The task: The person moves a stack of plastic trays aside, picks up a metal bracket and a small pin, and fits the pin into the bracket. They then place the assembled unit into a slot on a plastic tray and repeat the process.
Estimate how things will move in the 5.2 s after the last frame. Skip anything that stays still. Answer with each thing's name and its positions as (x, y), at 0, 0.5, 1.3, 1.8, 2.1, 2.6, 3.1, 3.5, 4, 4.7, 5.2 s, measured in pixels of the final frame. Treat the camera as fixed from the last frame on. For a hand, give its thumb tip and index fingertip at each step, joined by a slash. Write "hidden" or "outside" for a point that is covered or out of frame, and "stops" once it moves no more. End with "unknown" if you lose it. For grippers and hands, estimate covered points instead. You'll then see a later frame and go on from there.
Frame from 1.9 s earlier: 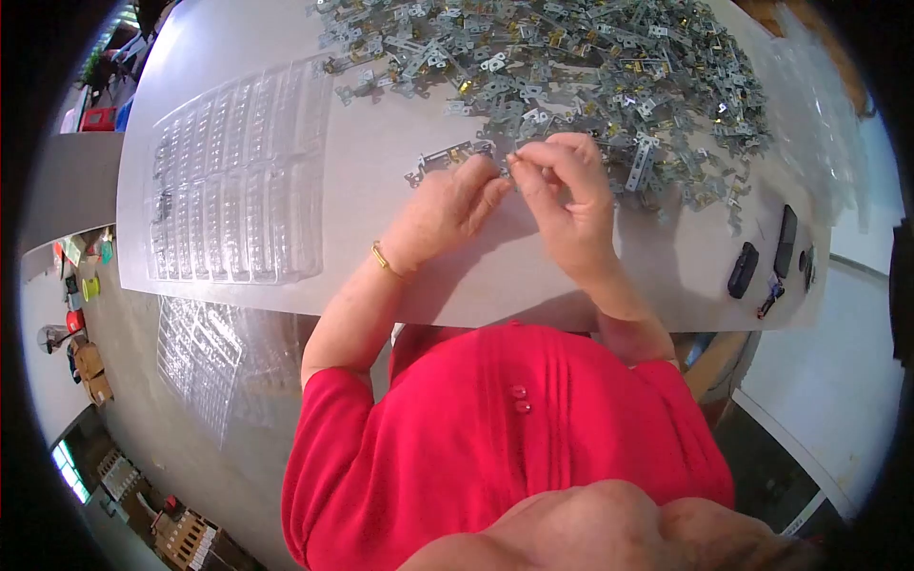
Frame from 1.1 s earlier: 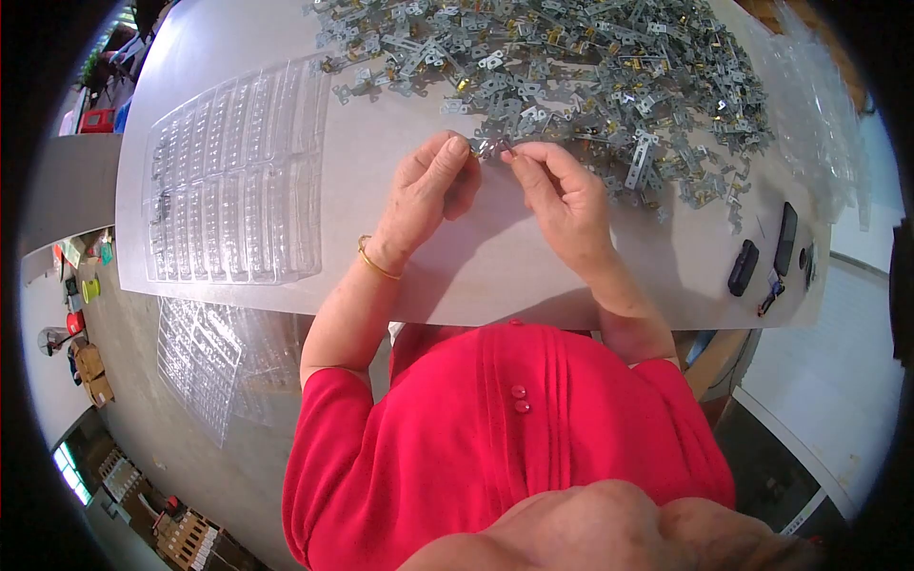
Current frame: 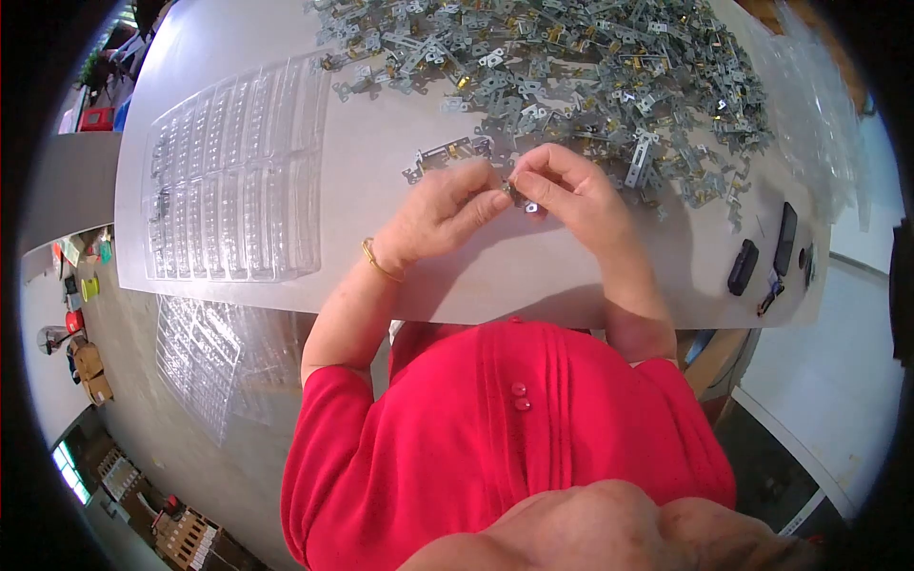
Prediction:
thin metal pin: hidden hidden (517, 152) (508, 159) (510, 163) (519, 160) (490, 179) (486, 196) (457, 218) (451, 211) (459, 202)
metal bracket with brass tab: (517, 196) (507, 168) (501, 151) (507, 149) (509, 151) (487, 228) (457, 229) (443, 224) (157, 248) stops
left hand: (504, 200)/(495, 196) (503, 185)/(495, 173) (503, 181)/(502, 153) (505, 183)/(495, 149) (503, 182)/(493, 149) (470, 258)/(475, 229) (454, 245)/(438, 233) (429, 249)/(416, 242) (154, 244)/(153, 250) (159, 234)/(156, 240) (152, 213)/(153, 215)
right hand: (519, 177)/(512, 176) (523, 168)/(520, 163) (533, 155)/(532, 146) (521, 168)/(525, 158) (527, 168)/(531, 160) (536, 166)/(536, 163) (509, 184)/(507, 180) (500, 198)/(493, 195) (470, 220)/(470, 218) (462, 215)/(464, 213) (471, 205)/(470, 205)

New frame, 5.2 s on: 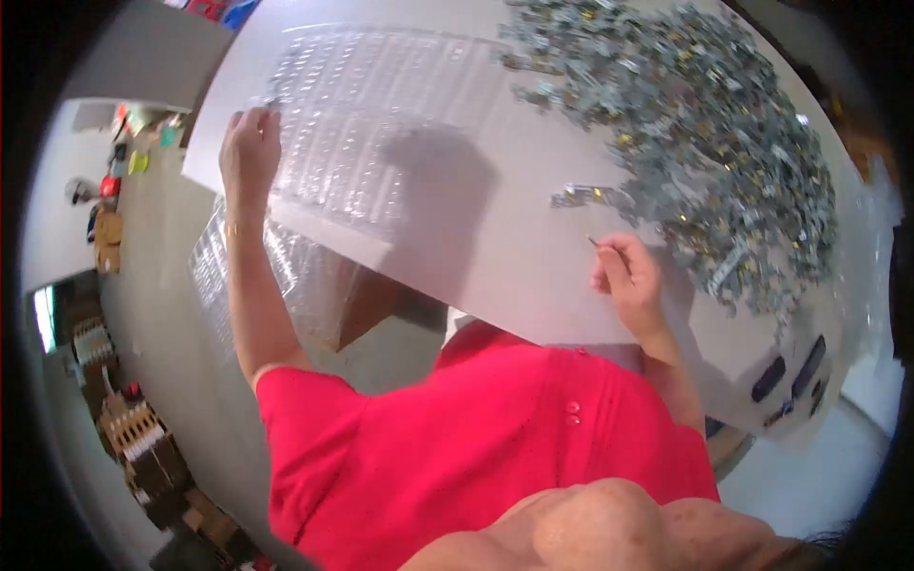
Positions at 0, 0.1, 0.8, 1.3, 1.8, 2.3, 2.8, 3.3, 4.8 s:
thin metal pin: (593, 243) (608, 236) (675, 227) (691, 215) (681, 204) (674, 202) (668, 206) (662, 205) hidden
metal bracket with brass tab: (584, 194) (584, 194) (609, 192) (667, 199) (651, 184) (646, 186) (648, 203) (632, 180) (643, 213)
left hand: (273, 114)/(272, 116) (390, 148)/(393, 140) (612, 212)/(602, 194) (672, 210)/(666, 201) (658, 195)/(652, 186) (643, 194)/(647, 172) (635, 213)/(655, 193) (630, 189)/(629, 182) (642, 225)/(644, 204)
right hand: (603, 249)/(600, 249) (616, 247)/(612, 243) (681, 243)/(673, 240) (697, 224)/(691, 216) (685, 217)/(679, 210) (678, 213)/(674, 208) (673, 214)/(673, 210) (670, 215)/(665, 214) (663, 237)/(669, 229)

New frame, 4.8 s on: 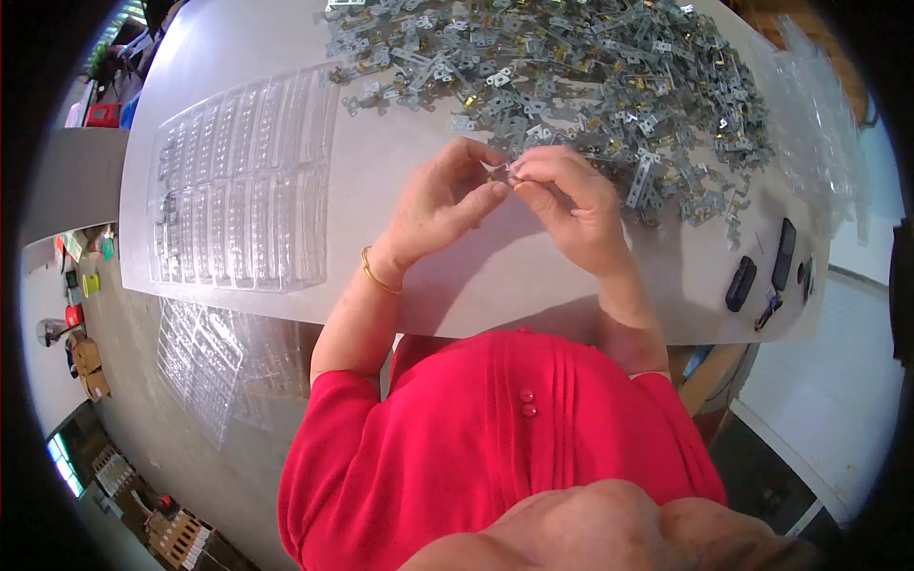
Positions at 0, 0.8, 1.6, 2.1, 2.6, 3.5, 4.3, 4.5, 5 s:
thin metal pin: hidden (512, 160) (507, 167) (509, 167) (509, 165) hidden hidden (557, 139) (525, 158)
metal bracket with brass tab: (500, 170) (460, 165) (487, 159) (496, 168) (476, 170) (514, 189) (526, 184) (518, 167) (506, 159)
left hand: (496, 184)/(498, 160) (447, 139)/(468, 120) (490, 163)/(482, 144) (505, 185)/(492, 156) (469, 149)/(475, 143) (512, 206)/(497, 172) (511, 208)/(526, 177) (504, 195)/(516, 157) (506, 191)/(505, 145)
right hand: (521, 188)/(525, 176) (517, 172)/(516, 172) (516, 181)/(523, 177) (522, 171)/(526, 163) (518, 174)/(519, 172) (524, 183)/(512, 174) (555, 157)/(548, 149) (561, 155)/(560, 142) (535, 174)/(538, 165)

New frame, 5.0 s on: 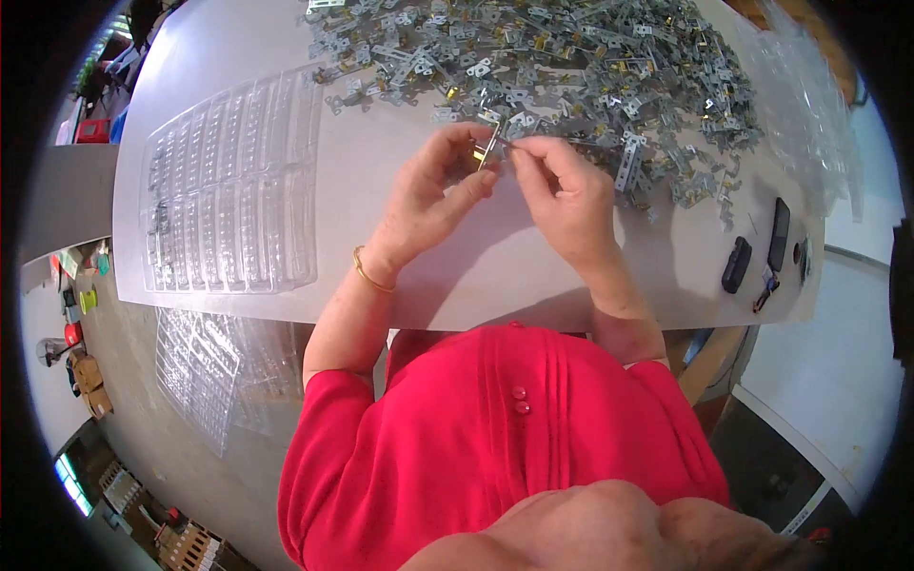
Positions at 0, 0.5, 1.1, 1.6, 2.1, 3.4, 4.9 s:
thin metal pin: (507, 143) (507, 149) (445, 200) (437, 206) (436, 210) (422, 209) (466, 260)
metal bracket with brass tab: (488, 146) (495, 149) (401, 172) (388, 168) (148, 170) (153, 165) (160, 162)
left hand: (489, 177)/(486, 132) (488, 177)/(477, 134) (389, 191)/(384, 182) (384, 194)/(375, 184) (163, 187)/(159, 183) (158, 164)/(155, 168) (542, 162)/(538, 136)
right hand: (518, 158)/(520, 149) (513, 166)/(515, 160) (464, 208)/(465, 200) (455, 209)/(452, 203) (449, 217)/(446, 209) (439, 213)/(434, 203) (478, 262)/(482, 257)

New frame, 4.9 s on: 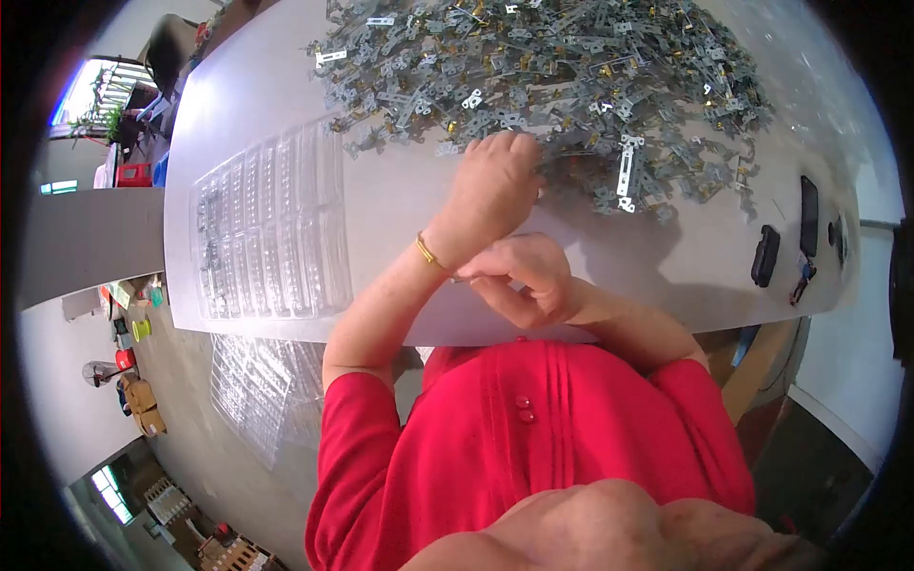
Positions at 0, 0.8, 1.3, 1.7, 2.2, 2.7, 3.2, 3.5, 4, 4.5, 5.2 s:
thin metal pin: (460, 280) (495, 179) (481, 169) (484, 153) (469, 151) (486, 143) (505, 136) (486, 151) (488, 150) (493, 147) (497, 145)
metal bracket with brass tab: hidden (452, 163) (405, 140) (450, 144) (457, 149) (471, 154) (489, 166) (464, 150) (466, 152) (486, 169) (475, 169)
metal bracket with brass tab: hidden (443, 141) (426, 155) stops
left hand: (537, 180)/(528, 156) (449, 134)/(459, 133) (402, 136)/(393, 119) (444, 148)/(446, 156) (453, 154)/(452, 154) (469, 160)/(460, 159) (483, 169)/(480, 169) (452, 155)/(449, 156) (457, 156)/(454, 158) (480, 174)/(472, 172) (460, 161)/(476, 166)
right hand: (474, 281)/(471, 276) (508, 196)/(504, 183) (494, 184)/(492, 173) (494, 166)/(494, 163) (480, 157)/(483, 154) (488, 164)/(491, 146) (511, 143)/(513, 137) (496, 159)/(499, 157) (500, 156)/(502, 155) (510, 150)/(495, 160) (492, 176)/(494, 165)

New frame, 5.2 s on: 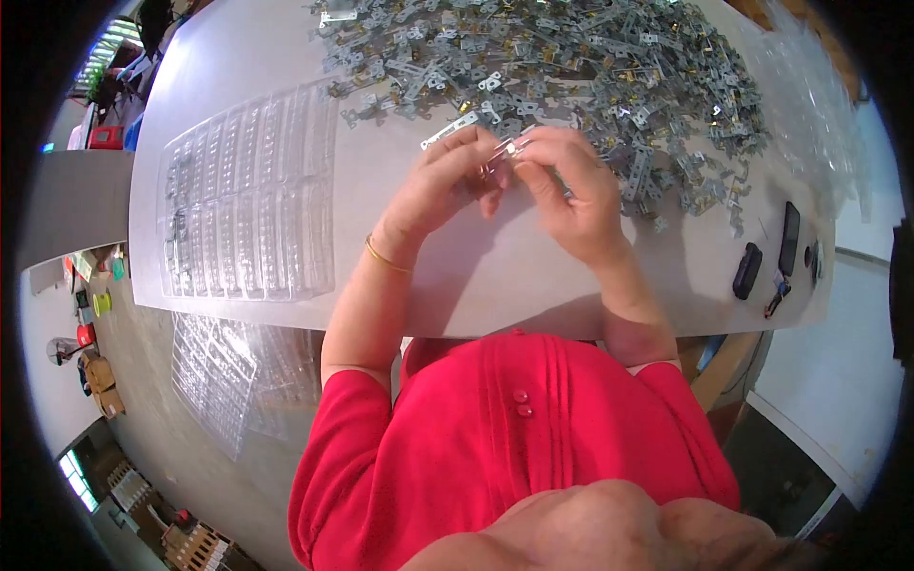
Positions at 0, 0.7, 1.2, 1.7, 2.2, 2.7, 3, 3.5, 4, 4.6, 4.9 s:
thin metal pin: (527, 132) (532, 131) (514, 142) (526, 135) (539, 127) (520, 134) (518, 136) (521, 136) (564, 124) (551, 122) (523, 129)
metal bracket with brass tab: (503, 154) (467, 141) (498, 136) (504, 141) (524, 151) (500, 130) (500, 138) (516, 153) (538, 163) (535, 159) (509, 131)
left hand: (486, 143)/(500, 151) (444, 114)/(478, 122) (489, 131)/(503, 152) (499, 142)/(488, 144) (517, 162)/(505, 160) (474, 126)/(492, 150) (482, 131)/(489, 152) (501, 154)/(490, 159) (527, 181)/(513, 171) (523, 188)/(537, 158) (510, 166)/(509, 122)
right hand: (523, 165)/(528, 153) (538, 140)/(534, 138) (523, 155)/(524, 155) (525, 152)/(531, 141) (543, 142)/(548, 133) (526, 148)/(526, 147) (528, 149)/(527, 146) (538, 148)/(515, 144) (556, 137)/(557, 127) (558, 133)/(555, 124) (540, 153)/(536, 135)

